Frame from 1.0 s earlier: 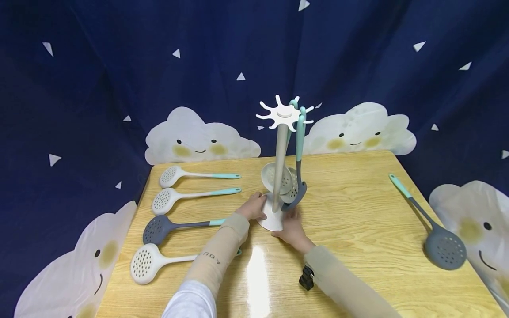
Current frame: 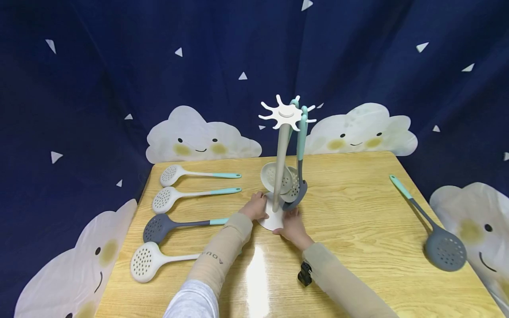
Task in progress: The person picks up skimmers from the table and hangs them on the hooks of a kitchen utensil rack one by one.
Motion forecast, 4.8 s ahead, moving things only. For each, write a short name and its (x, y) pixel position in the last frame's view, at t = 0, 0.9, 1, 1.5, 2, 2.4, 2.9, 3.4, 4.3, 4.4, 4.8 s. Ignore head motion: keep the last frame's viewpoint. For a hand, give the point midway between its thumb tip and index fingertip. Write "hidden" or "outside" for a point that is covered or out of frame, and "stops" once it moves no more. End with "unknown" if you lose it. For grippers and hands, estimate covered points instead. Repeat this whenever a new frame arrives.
left hand: (270, 208) (270, 210) (270, 211) (271, 213) (271, 214) (272, 214) (271, 214) (268, 212) (251, 157) (255, 152) (260, 136)

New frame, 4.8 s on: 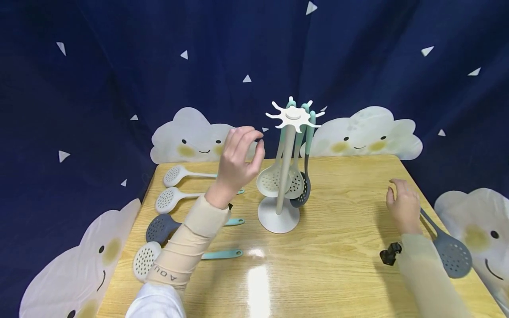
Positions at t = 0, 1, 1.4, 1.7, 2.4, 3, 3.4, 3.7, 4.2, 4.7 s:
dark gray skimmer with teal handle: (437, 230) (437, 230) (437, 230) (426, 213) (423, 214) (423, 216) (425, 215) (423, 205) (412, 182) (386, 168)
left hand: (263, 138) (277, 126) stops
right hand: (393, 185) (423, 203) (422, 209) (419, 211) (417, 213) (416, 214) (415, 211) (416, 202) (401, 180) (387, 164)

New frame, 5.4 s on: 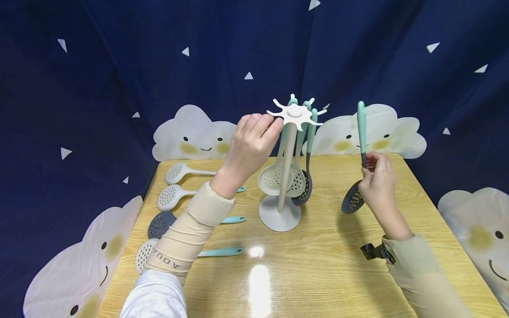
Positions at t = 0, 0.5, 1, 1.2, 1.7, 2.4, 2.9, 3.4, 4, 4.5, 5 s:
dark gray skimmer with teal handle: (365, 170) (349, 171) (336, 176) (333, 177) (329, 177) (319, 177) (312, 176) stops
right hand: (370, 161) (353, 167) (340, 173) (338, 175) (333, 175) (323, 176) (317, 177) (314, 177) (321, 165) (333, 122) (328, 110)

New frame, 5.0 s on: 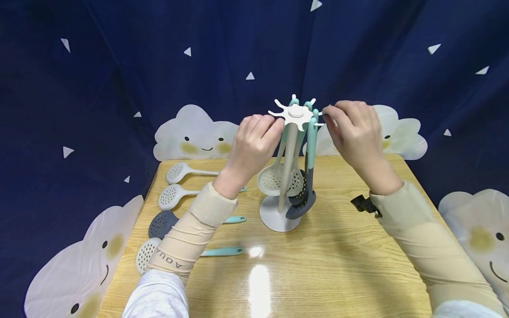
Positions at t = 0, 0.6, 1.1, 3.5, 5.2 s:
white skimmer with teal handle: (146, 254) (146, 254) (146, 254) (174, 255) (224, 216)

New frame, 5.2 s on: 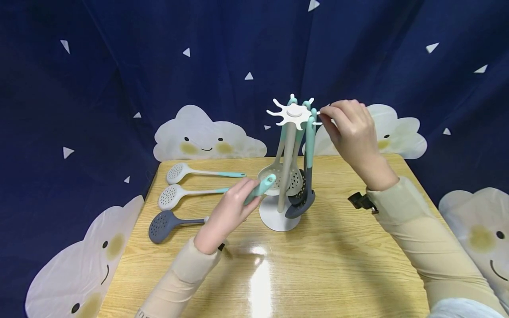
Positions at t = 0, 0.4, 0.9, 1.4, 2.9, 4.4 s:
white skimmer with teal handle: (223, 216) (247, 199) (270, 189) (281, 183) (289, 182) (289, 180)
left hand: (264, 191) (277, 174) (288, 158) (296, 152) (299, 148) (264, 164)

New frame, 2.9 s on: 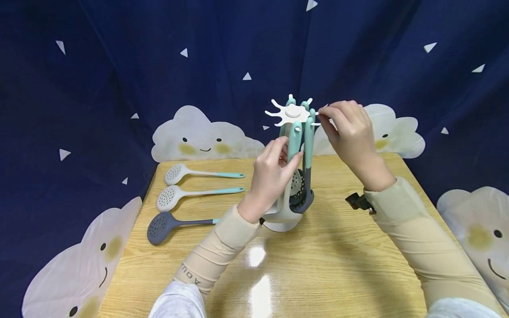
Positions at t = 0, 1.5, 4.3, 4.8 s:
dark gray skimmer with teal handle: (186, 223) (186, 223) (186, 219) (197, 212)
left hand: (298, 149) (263, 164) (226, 213) (231, 196)

